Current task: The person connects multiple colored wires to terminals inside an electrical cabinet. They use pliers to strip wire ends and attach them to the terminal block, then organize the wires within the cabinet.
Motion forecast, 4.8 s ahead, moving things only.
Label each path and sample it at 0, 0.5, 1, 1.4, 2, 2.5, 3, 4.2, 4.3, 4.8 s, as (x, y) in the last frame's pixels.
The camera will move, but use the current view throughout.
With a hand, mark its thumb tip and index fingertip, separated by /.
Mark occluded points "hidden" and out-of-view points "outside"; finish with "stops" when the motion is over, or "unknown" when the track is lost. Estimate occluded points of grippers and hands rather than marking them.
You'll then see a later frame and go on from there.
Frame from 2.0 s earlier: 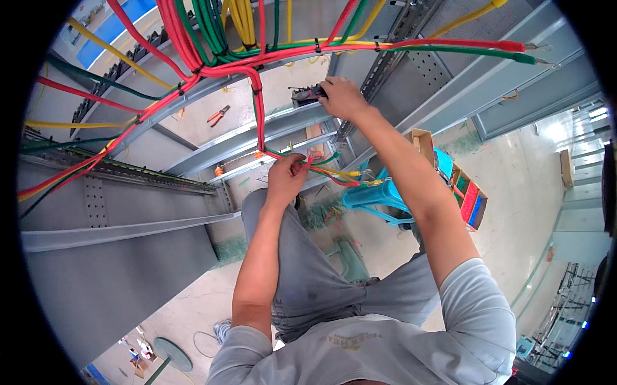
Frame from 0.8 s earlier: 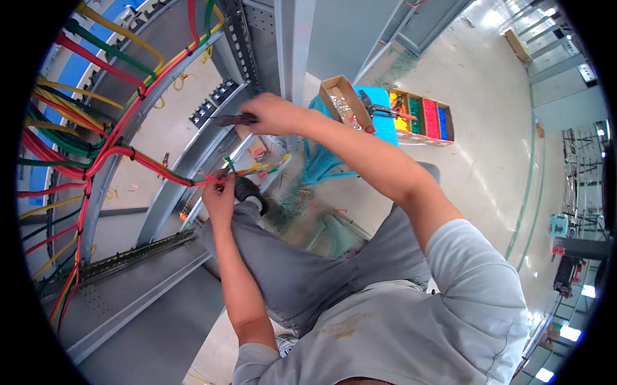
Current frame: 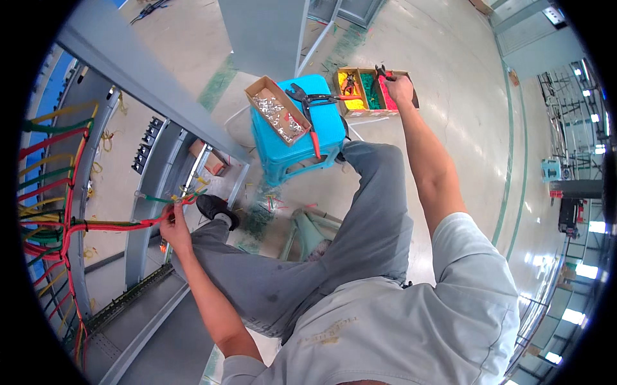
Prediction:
black-jawed pliers: (385, 74) (372, 87) (324, 104) (314, 117) stops
branching wire bundle with ring lugs: (179, 204) (179, 206) (184, 201) (176, 182) (167, 196) (165, 213) (167, 217) (171, 216) (172, 214) (179, 217)
left hand: (176, 203)/(176, 203) (179, 201)/(178, 202) (179, 198)/(176, 195) (164, 173)/(165, 170) (151, 190)/(149, 193) (137, 205)/(138, 204) (134, 206)/(138, 216) (154, 198)/(153, 203) (151, 194)/(151, 205) (147, 240)/(131, 243)
right hand: (384, 80)/(389, 79) (371, 91)/(378, 93) (328, 114)/(329, 107) (261, 175)/(265, 172) (176, 205)/(172, 198) (163, 217)/(161, 212) (168, 218)/(166, 212) (170, 213)/(171, 208) (169, 213)/(173, 207) (196, 211)/(192, 198)

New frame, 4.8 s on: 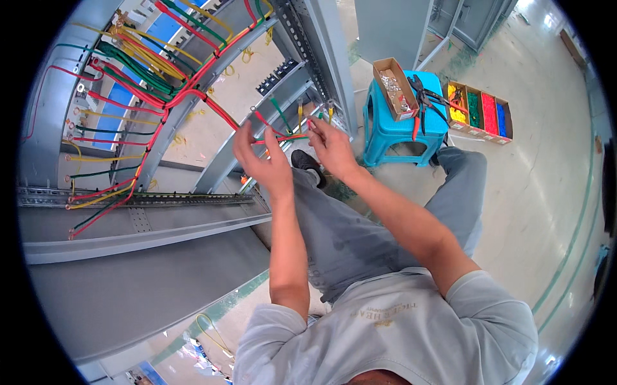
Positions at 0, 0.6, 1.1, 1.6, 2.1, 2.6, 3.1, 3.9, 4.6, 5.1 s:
branching wire bundle with ring lugs: (293, 133) (298, 128) (294, 132) (299, 131) (300, 128) (309, 125) (304, 128) stops
left hand: (265, 128)/(248, 123) (301, 120)/(305, 110) (294, 110)/(289, 112) (304, 120)/(301, 116) (305, 108)/(298, 114) (323, 120)/(318, 105) (313, 110)/(309, 107) (314, 109)/(308, 113) (313, 113)/(312, 110) (310, 115)/(310, 109)
right hand: (311, 133)/(311, 123) (305, 125)/(302, 127) (298, 129)/(298, 133) (303, 127)/(301, 132) (303, 127)/(305, 130) (324, 126)/(327, 119) (314, 129)/(318, 125) (316, 125)/(319, 120) (315, 129)/(321, 128) (316, 128)/(323, 128)

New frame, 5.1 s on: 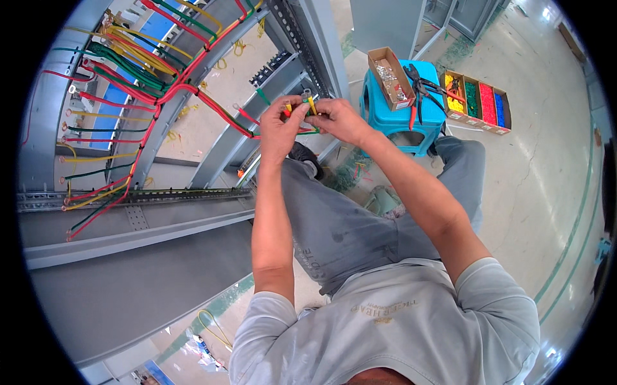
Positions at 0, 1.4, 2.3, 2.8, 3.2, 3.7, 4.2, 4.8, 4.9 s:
branching wire bundle with ring lugs: (298, 120) (299, 125) (295, 125) (296, 125) (295, 113) (277, 85) (284, 91) (297, 78) (296, 77)
left hand: (303, 106)/(303, 100) (298, 114)/(303, 106) (298, 109)/(300, 101) (295, 107)/(300, 98) (299, 93)/(301, 86) (273, 54)/(277, 51) (304, 102)/(301, 98) (306, 80)/(308, 74) (304, 78)/(305, 71)
right hand: (309, 119)/(316, 119) (307, 126)/(304, 120) (304, 126)/(302, 122) (304, 127)/(302, 122) (303, 109)/(302, 105) (282, 83)/(291, 71) (283, 80)/(288, 74) (295, 53)/(293, 64) (292, 49)/(292, 62)

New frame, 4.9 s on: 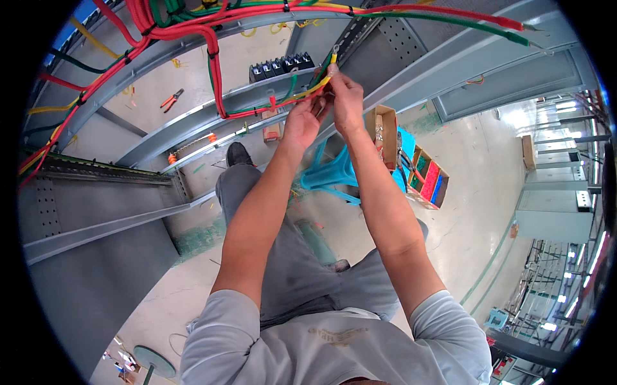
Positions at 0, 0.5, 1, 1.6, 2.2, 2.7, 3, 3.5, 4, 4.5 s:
left hand: (310, 98)/(315, 90) (310, 94)/(316, 87) (315, 92)/(316, 87) (315, 94)/(318, 89) (311, 99)/(321, 99) (317, 99)/(323, 91) (324, 100)/(327, 92) (322, 99)/(325, 89) (314, 104)/(325, 96) (302, 107)/(322, 97)
right hand: (334, 67)/(317, 77) (336, 62)/(325, 75) (324, 55)/(324, 62) (332, 82)/(326, 75) (335, 81)/(320, 91) (330, 70)/(327, 91) (318, 78)/(327, 90) (337, 76)/(334, 83) (316, 105)/(308, 102) (328, 86)/(317, 102)

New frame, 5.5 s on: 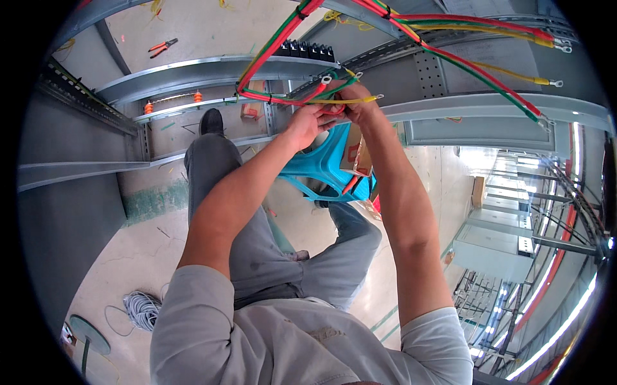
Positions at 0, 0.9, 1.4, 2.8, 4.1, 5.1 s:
branching wire bundle with ring lugs: (323, 96) (317, 93) (314, 94) (305, 92) (305, 86) (301, 88)
left hand: (322, 101)/(332, 104) (305, 101)/(325, 99) (309, 100)/(322, 99) (295, 105)/(317, 103) (288, 96)/(301, 90) (292, 98)/(300, 88)
right hand: (326, 83)/(324, 92) (349, 87)/(328, 91) (324, 74)/(321, 90) (329, 67)/(307, 86) (300, 89)/(285, 93) (275, 69)/(282, 91)

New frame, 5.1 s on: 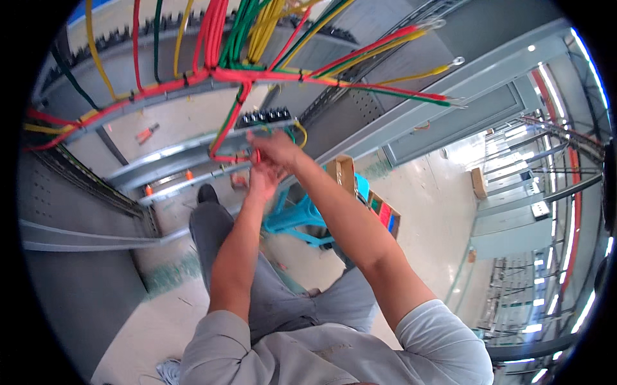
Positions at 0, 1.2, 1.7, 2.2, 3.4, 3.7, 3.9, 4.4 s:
branching wire bundle with ring lugs: (273, 150) (299, 193) stops
red, green and yellow wire trio: (305, 36) (309, 17) (311, 23) (310, 28) (308, 33) (310, 32) (310, 30) (311, 26)
left hand: (270, 160)/(275, 150) (342, 35)/(336, 29) (333, 43)/(333, 38) (373, 31)/(371, 31) (387, 24)/(380, 16) (392, 37)/(386, 24) (388, 39)/(383, 34) (387, 27)/(381, 19)
right hand: (248, 140)/(259, 156) (365, 11)/(361, 13) outside/(373, 16) (397, 21)/(379, 11) (413, 17)/(394, 11) (409, 13)/(389, 10) (422, 17)/(399, 10) (418, 14)/(404, 9)

